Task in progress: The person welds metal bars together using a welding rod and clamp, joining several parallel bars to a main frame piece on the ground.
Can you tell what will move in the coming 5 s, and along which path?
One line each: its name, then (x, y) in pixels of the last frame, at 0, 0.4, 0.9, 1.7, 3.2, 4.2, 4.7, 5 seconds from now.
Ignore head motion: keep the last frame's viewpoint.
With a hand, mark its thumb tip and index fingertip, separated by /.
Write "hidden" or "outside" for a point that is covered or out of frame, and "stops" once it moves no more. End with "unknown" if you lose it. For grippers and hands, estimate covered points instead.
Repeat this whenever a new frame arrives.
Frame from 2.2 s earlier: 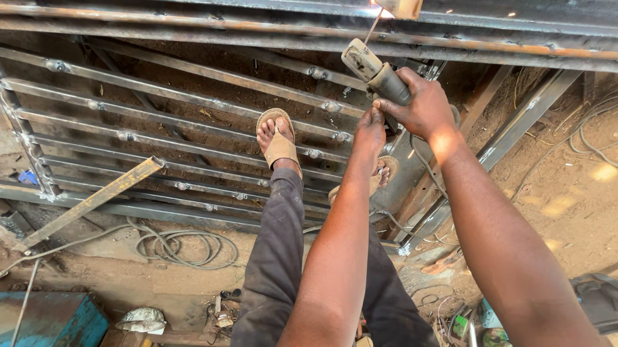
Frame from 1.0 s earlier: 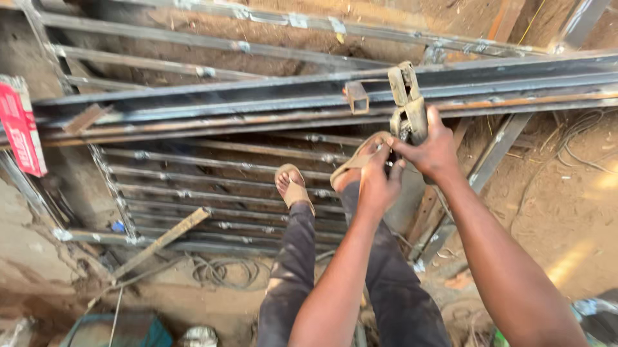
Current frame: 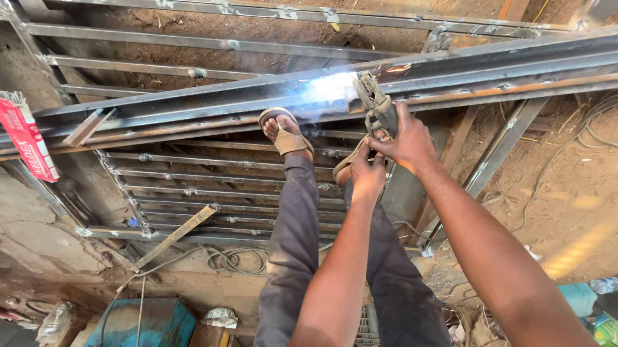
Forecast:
welding electrode holder with rod: (379, 108) (379, 110) (377, 109) (375, 110) (373, 111) (400, 107) (403, 113) (398, 111)
left hand: (381, 154)/(371, 141) (378, 154)/(375, 143) (380, 152)/(377, 143) (378, 152)/(379, 146) (376, 151)/(378, 144) (388, 149)/(378, 138) stops
right hand: (368, 142)/(393, 105) (366, 143)/(391, 108) (368, 144)/(392, 109) (367, 145)/(393, 117) (365, 146)/(393, 118) (380, 136)/(398, 113) (386, 131)/(396, 113) (379, 131)/(393, 114)

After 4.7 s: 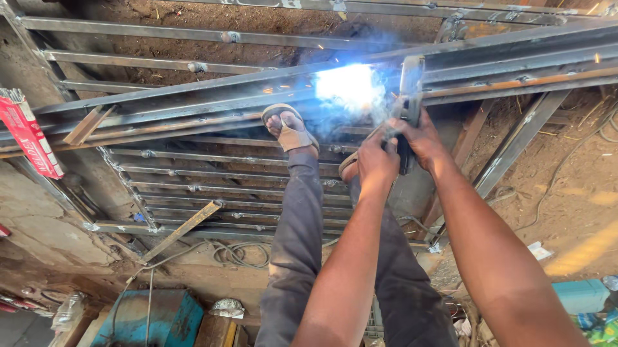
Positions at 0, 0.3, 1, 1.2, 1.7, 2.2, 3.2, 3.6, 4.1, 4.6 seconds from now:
welding electrode holder with rod: (410, 101) (405, 100) (388, 99) (386, 99) (389, 99) (387, 100) (388, 97) (394, 97) stops
left hand: (394, 139)/(387, 122) (390, 139)/(386, 127) (374, 144)/(372, 134) (372, 146)/(371, 138) (372, 147)/(371, 133) (372, 148)/(370, 146) (376, 145)/(372, 133) (384, 139)/(380, 135) (379, 139)/(373, 132) (382, 138)/(379, 130)
right hand: (392, 121)/(404, 102) (385, 122)/(401, 103) (366, 131)/(396, 107) (365, 131)/(396, 108) (366, 129)/(394, 112) (366, 130)/(393, 113) (370, 130)/(398, 106) (377, 128)/(401, 104) stops

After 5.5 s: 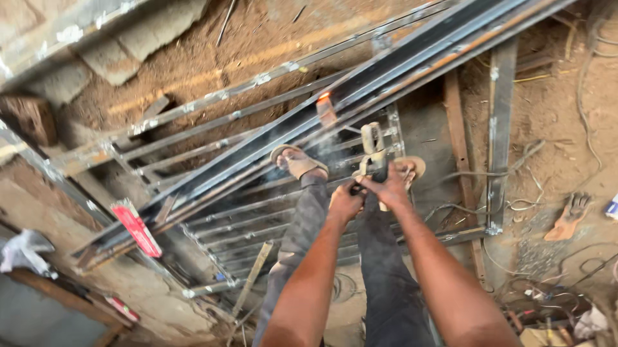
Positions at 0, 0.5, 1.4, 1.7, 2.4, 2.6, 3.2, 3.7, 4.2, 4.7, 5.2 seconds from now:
welding electrode holder with rod: (375, 154) (414, 165) outside outside outside outside outside outside outside (610, 12) outside
short rusty angle iron piece: hidden hidden hidden hidden (529, 29) (527, 26) (579, 42) outside outside outside outside
left hand: (366, 192)/(361, 184) (410, 201)/(407, 193) (606, 109)/(592, 97) (607, 90)/(592, 90) (536, 24)/(519, 45) (541, 19)/(523, 38) (578, 44)/(564, 45) outside outside outside outside
right hand: (360, 180)/(379, 162) (410, 189)/(431, 163) (598, 96)/(606, 82) outside outside outside outside outside outside (594, 42)/(607, 16) (558, 21)/outside

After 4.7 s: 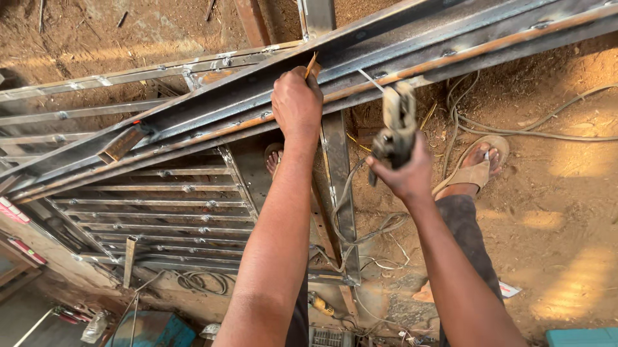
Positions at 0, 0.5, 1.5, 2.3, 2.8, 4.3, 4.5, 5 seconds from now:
welding electrode holder with rod: (396, 127) (359, 90) (352, 88) stops
left hand: (310, 72)/(308, 75) (306, 73)/(303, 78) (307, 75)/(304, 80) (308, 70)/(304, 67) (310, 73)/(305, 77) (303, 86)/(296, 74) (303, 87)/(300, 72) (305, 87)/(295, 74)
right hand: (368, 159)/(398, 129) (339, 128)/(367, 96) (333, 127)/(356, 100) (330, 130)/(351, 106) (331, 131)/(354, 104) (333, 129)/(355, 97) (334, 127)/(362, 96) (334, 129)/(355, 101)

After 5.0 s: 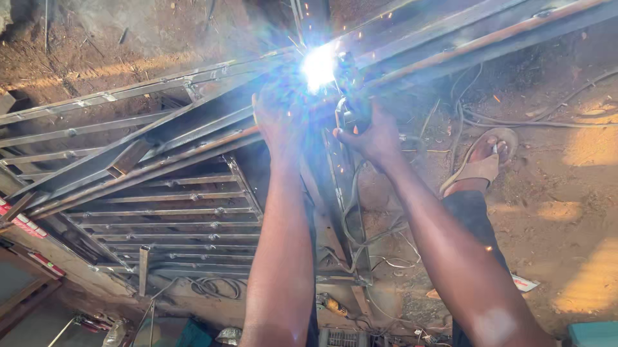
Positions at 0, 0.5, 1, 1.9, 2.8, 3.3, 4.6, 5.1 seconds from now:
welding electrode holder with rod: (351, 92) (350, 90) (347, 90) (349, 89) (296, 133) (291, 106) (318, 109) (320, 115)
left hand: (303, 93)/(293, 80) (303, 87)/(295, 83) (305, 86)/(296, 82) (305, 83)/(296, 78) (324, 219)/(323, 198) (312, 216)/(302, 194) (308, 219)/(303, 200) (306, 217)/(305, 200)
right hand: (335, 132)/(355, 103) (334, 130)/(353, 101) (332, 130)/(350, 98) (333, 129)/(353, 103) (312, 164)/(315, 135) (296, 140)/(305, 120) (318, 141)/(327, 121) (314, 140)/(322, 123)

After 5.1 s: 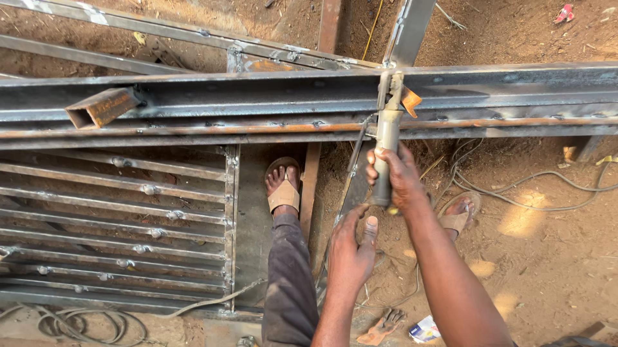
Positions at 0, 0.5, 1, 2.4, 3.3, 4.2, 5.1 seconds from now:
welding electrode holder with rod: (387, 130) (384, 129) (378, 116) (374, 120) (379, 121) (379, 121) (388, 123)
right hand: (377, 151)/(378, 139) (372, 152)/(368, 145) (371, 139)/(380, 142) (368, 147)/(378, 145) (371, 140)/(387, 135) (372, 141)/(383, 145) (385, 144)/(399, 144)

